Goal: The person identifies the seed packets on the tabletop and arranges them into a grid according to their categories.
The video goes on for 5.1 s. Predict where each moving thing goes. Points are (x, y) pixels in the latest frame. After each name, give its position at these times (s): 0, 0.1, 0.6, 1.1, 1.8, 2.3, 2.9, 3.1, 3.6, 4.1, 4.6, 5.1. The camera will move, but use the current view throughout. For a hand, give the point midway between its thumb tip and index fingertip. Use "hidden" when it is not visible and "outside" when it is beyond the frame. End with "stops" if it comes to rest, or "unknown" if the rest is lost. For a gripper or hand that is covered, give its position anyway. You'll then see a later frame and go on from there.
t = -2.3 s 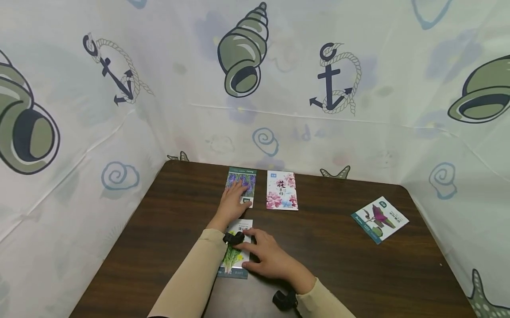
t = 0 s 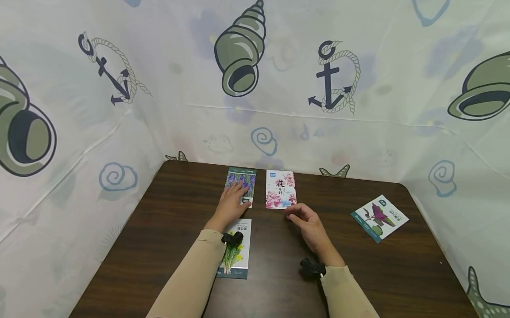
white and teal seed packet with purple plant picture: (380, 218) (380, 218) (380, 218) (380, 218) (380, 218) (380, 218) (379, 218) (378, 218) (378, 218) (376, 218) (366, 214) (363, 214)
right hand: (281, 212) (284, 211) (294, 207) (303, 204) (340, 200) (366, 202) (371, 203) (369, 204) (365, 206) (358, 210) (347, 209) (345, 209)

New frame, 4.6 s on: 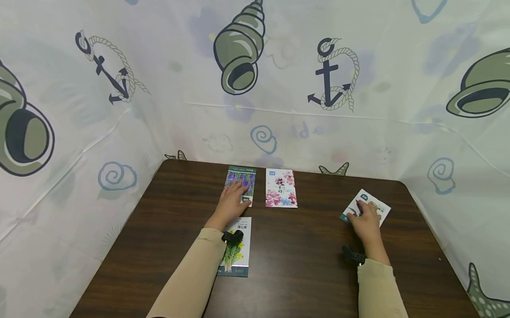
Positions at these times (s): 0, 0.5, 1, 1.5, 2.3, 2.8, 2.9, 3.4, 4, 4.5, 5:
white and teal seed packet with purple plant picture: (366, 212) (362, 211) (361, 212) (359, 212) (357, 212) (353, 212) (351, 214) (347, 216) (344, 217) (341, 220) (334, 224)
right hand: (347, 207) (344, 207) (342, 206) (342, 205) (342, 206) (340, 207) (338, 207) (332, 209) (332, 209) (330, 212) (322, 215)

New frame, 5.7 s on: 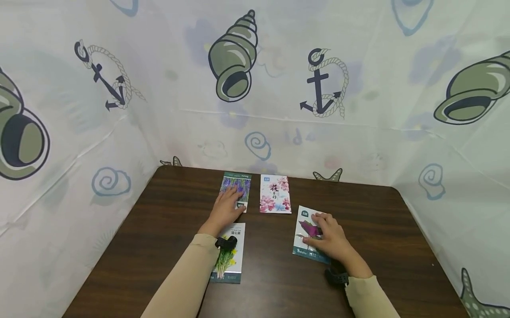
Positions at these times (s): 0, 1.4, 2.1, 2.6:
white and teal seed packet with purple plant picture: (314, 234) (307, 240) (305, 246) (291, 250)
right hand: (301, 227) (293, 232) (292, 239) (278, 245)

